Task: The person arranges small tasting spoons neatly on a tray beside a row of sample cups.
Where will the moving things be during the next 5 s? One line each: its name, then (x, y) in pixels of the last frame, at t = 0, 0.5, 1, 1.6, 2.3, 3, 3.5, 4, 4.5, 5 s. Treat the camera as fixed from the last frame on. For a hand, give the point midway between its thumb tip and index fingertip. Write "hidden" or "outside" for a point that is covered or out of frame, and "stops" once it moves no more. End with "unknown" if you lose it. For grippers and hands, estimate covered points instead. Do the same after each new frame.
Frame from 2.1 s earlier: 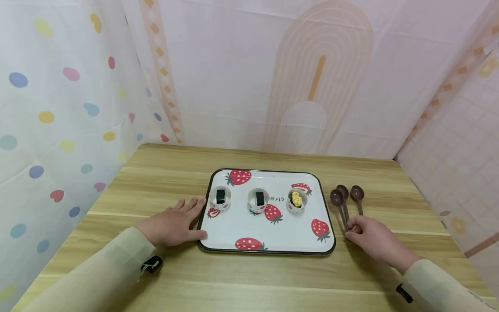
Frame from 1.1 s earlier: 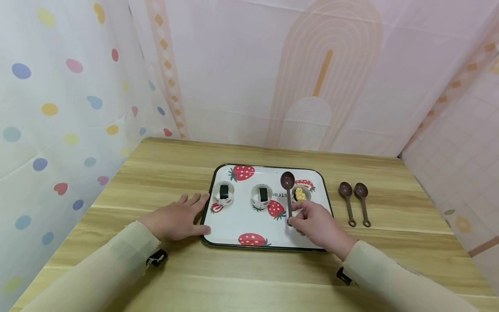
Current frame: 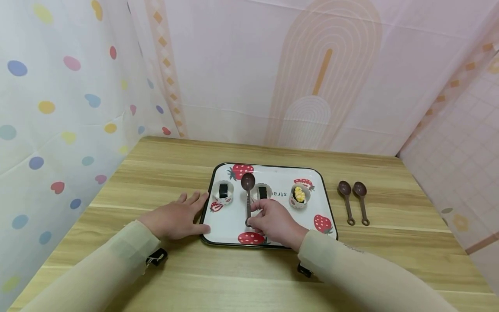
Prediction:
right hand: (237, 217) (230, 218) (230, 219) (230, 221) (230, 220) (230, 222) (233, 223) (246, 207) (253, 197) (262, 192)

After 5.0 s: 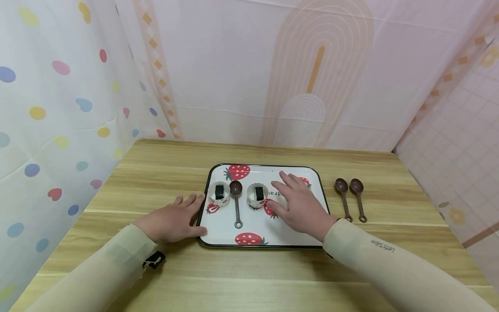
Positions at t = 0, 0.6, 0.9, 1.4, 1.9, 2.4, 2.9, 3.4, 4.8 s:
right hand: (258, 192) (267, 190) (274, 190) (287, 188) (298, 189) (307, 190) (317, 192) (324, 196) (334, 206)

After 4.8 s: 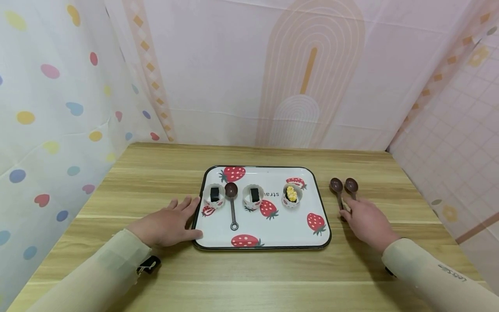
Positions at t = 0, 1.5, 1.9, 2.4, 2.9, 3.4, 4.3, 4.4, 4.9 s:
brown plastic spoon: (339, 198) (339, 198) (338, 198) (338, 198) (336, 193) (327, 190) (303, 191) (300, 192) (291, 194)
right hand: (329, 206) (329, 216) (328, 215) (328, 211) (324, 205) (317, 204) (294, 207) (291, 208) (281, 212)

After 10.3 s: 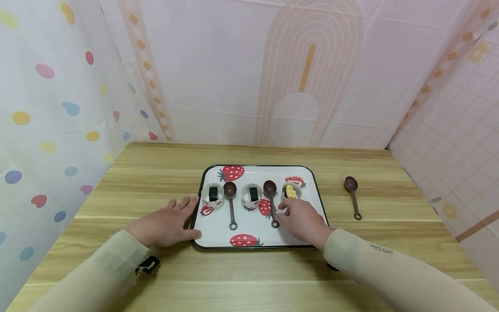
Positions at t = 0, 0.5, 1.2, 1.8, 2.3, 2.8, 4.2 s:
right hand: (265, 214) (269, 206) (273, 198) (276, 192) (276, 189) (278, 189) (289, 190)

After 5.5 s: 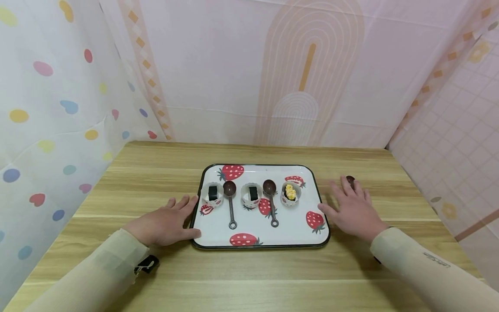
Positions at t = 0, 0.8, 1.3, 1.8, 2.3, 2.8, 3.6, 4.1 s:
right hand: (312, 192) (331, 197) (338, 202) (340, 207) stops

